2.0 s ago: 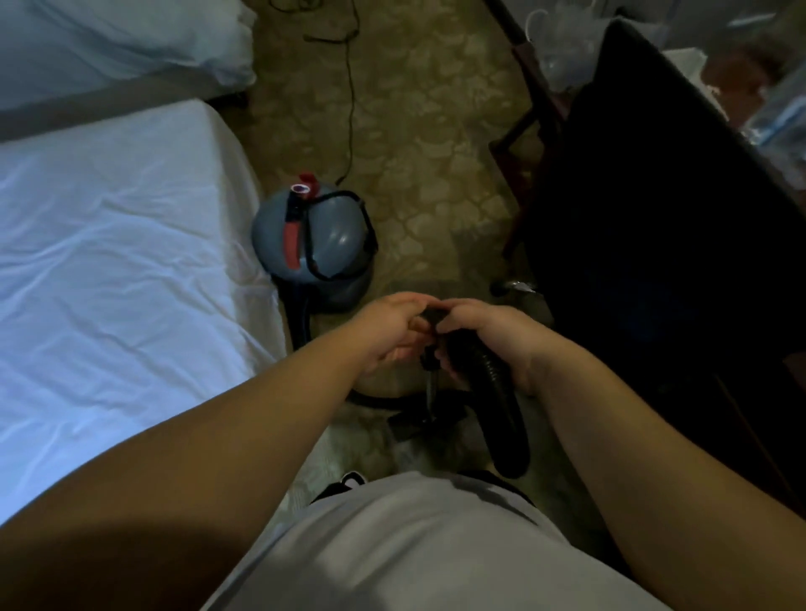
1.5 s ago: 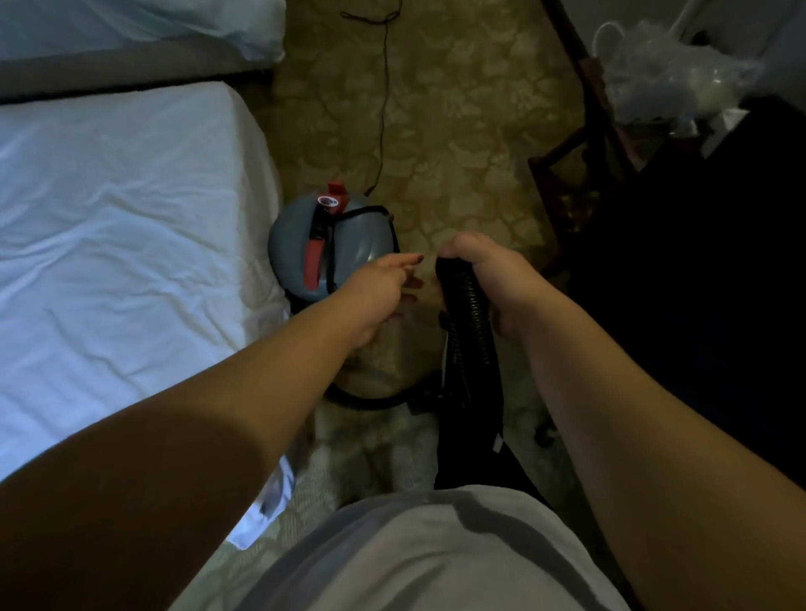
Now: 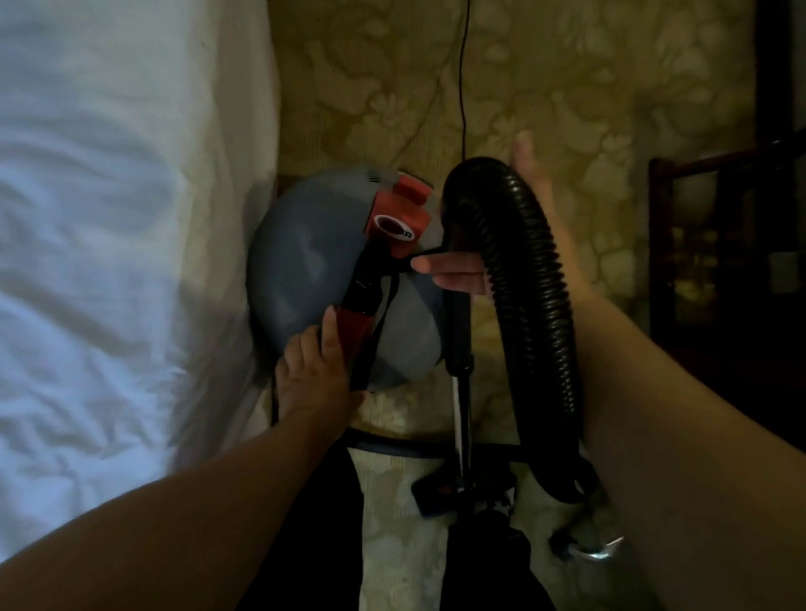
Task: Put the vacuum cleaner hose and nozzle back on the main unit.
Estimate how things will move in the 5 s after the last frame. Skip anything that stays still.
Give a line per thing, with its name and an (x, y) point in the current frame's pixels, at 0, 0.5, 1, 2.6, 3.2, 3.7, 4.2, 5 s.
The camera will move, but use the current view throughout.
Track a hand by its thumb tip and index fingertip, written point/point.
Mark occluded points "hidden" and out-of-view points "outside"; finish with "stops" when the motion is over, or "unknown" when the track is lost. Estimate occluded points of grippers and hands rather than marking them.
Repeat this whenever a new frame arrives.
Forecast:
gray canister vacuum with red handle: (346, 277) (350, 278) (348, 282) (346, 281) (388, 227) (428, 143) (463, 85) outside
black vacuum hose with wand and nozzle: hidden hidden (480, 322) (479, 278) (503, 232) (530, 138) (565, 65) outside
left hand: (372, 404)/(324, 310) (358, 376)/(314, 306) (386, 389)/(320, 315) (508, 206)/(458, 184) (418, 211)/(400, 184) (468, 118)/(454, 91) (506, 50)/(491, 23) outside

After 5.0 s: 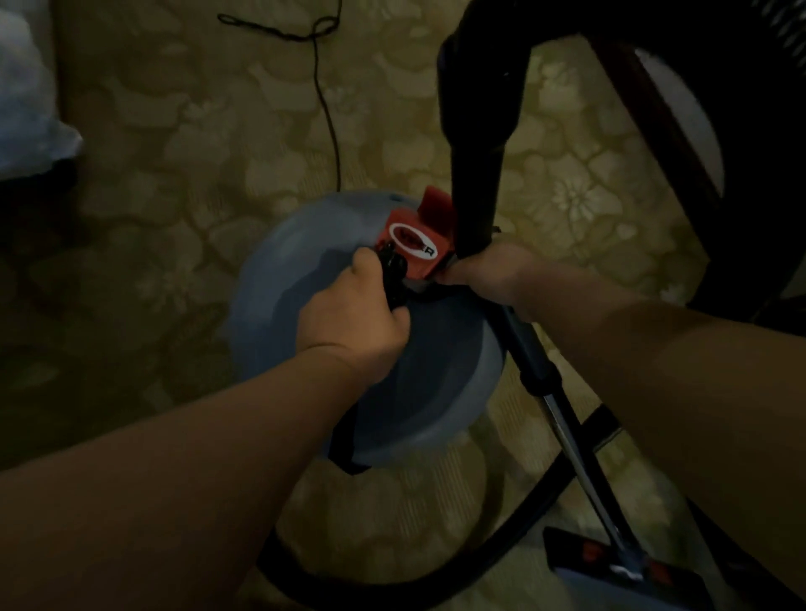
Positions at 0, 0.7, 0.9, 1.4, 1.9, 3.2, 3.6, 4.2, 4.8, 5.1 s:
gray canister vacuum with red handle: (369, 328) (401, 197) (407, 171) (341, 85) outside outside outside outside outside outside
black vacuum hose with wand and nozzle: (489, 283) (513, 194) (522, 171) (435, 84) outside outside outside outside outside outside
left hand: (398, 296)/(373, 273) (412, 178)/(404, 144) (422, 153)/(421, 124) (332, 60)/(348, 21) outside outside outside outside outside outside
right hand: (419, 284)/(446, 266) (461, 179)/(473, 158) (488, 172)/(494, 156) (399, 96)/(411, 87) outside/(315, 0) outside outside outside outside outside

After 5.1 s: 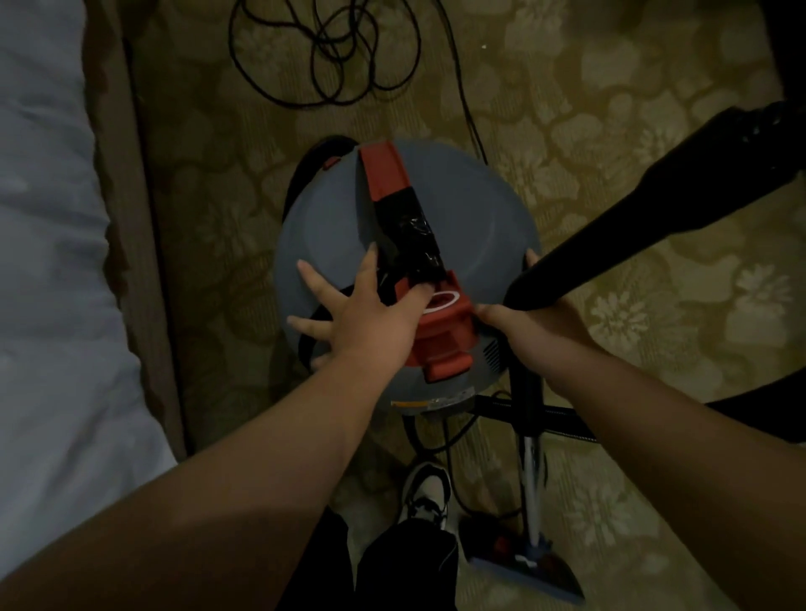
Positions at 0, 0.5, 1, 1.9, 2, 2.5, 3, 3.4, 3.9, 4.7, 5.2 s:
gray canister vacuum with red handle: (407, 275) (357, 222) (353, 212) (421, 115) (432, 101) (444, 97) (395, 41) (265, 21) (250, 3) outside outside
black vacuum hose with wand and nozzle: (529, 315) (456, 264) (464, 236) (558, 223) (560, 209) (556, 187) (512, 121) outside (376, 12) outside outside
left hand: (431, 281)/(372, 242) (343, 207)/(311, 165) (382, 250)/(309, 194) (526, 113)/(409, 130) (535, 114)/(428, 117) (481, 109)/(462, 56) outside outside/(258, 34) outside/(249, 6) outside outside
right hand: (474, 301)/(495, 268) (402, 271)/(425, 247) (397, 236)/(460, 181) (504, 239)/(513, 230) (505, 224)/(514, 221) (491, 188)/(504, 168) (449, 123)/(467, 131) outside (308, 21)/(349, 22) outside outside

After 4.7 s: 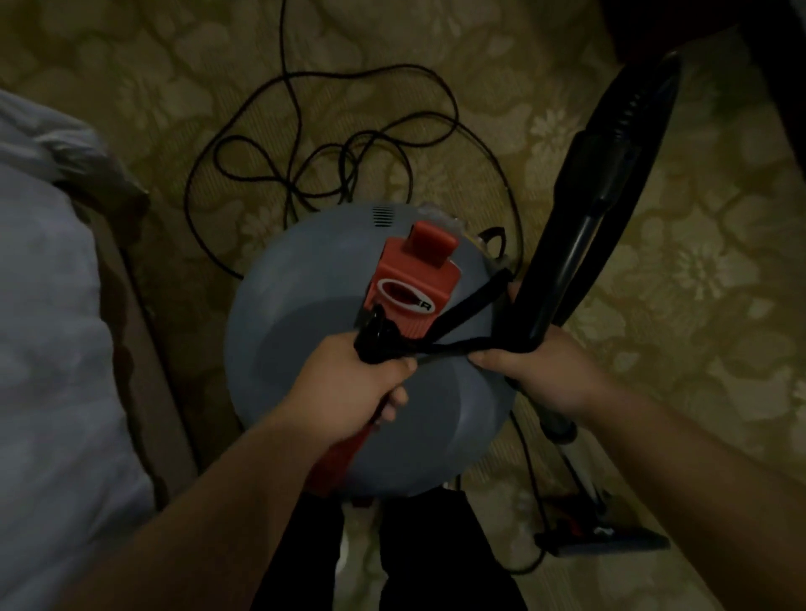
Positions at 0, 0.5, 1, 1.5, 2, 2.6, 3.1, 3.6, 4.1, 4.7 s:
gray canister vacuum with red handle: (370, 348) (375, 276) (372, 125) outside outside outside outside outside outside outside
black vacuum hose with wand and nozzle: (526, 328) (600, 262) (480, 196) (516, 57) outside outside outside outside outside outside
left hand: (407, 359)/(399, 373) (405, 266)/(400, 273) (400, 107)/(373, 133) outside outside outside outside outside outside outside
right hand: (464, 358)/(473, 316) (517, 262)/(533, 203) (422, 191)/(470, 157) (464, 39)/(497, 19) outside outside outside outside outside outside

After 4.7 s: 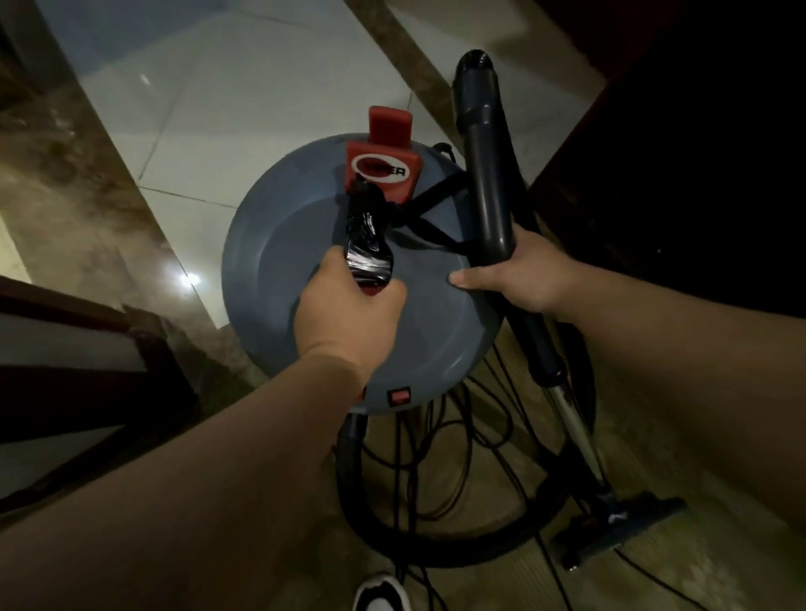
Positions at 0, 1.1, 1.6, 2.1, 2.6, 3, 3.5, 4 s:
gray canister vacuum with red handle: (361, 271) outside outside outside outside outside outside outside
black vacuum hose with wand and nozzle: (501, 265) outside outside outside outside outside outside outside
left hand: (392, 274)/(370, 266) outside outside outside outside outside outside outside
right hand: (445, 279)/(461, 229) outside outside outside outside outside outside outside

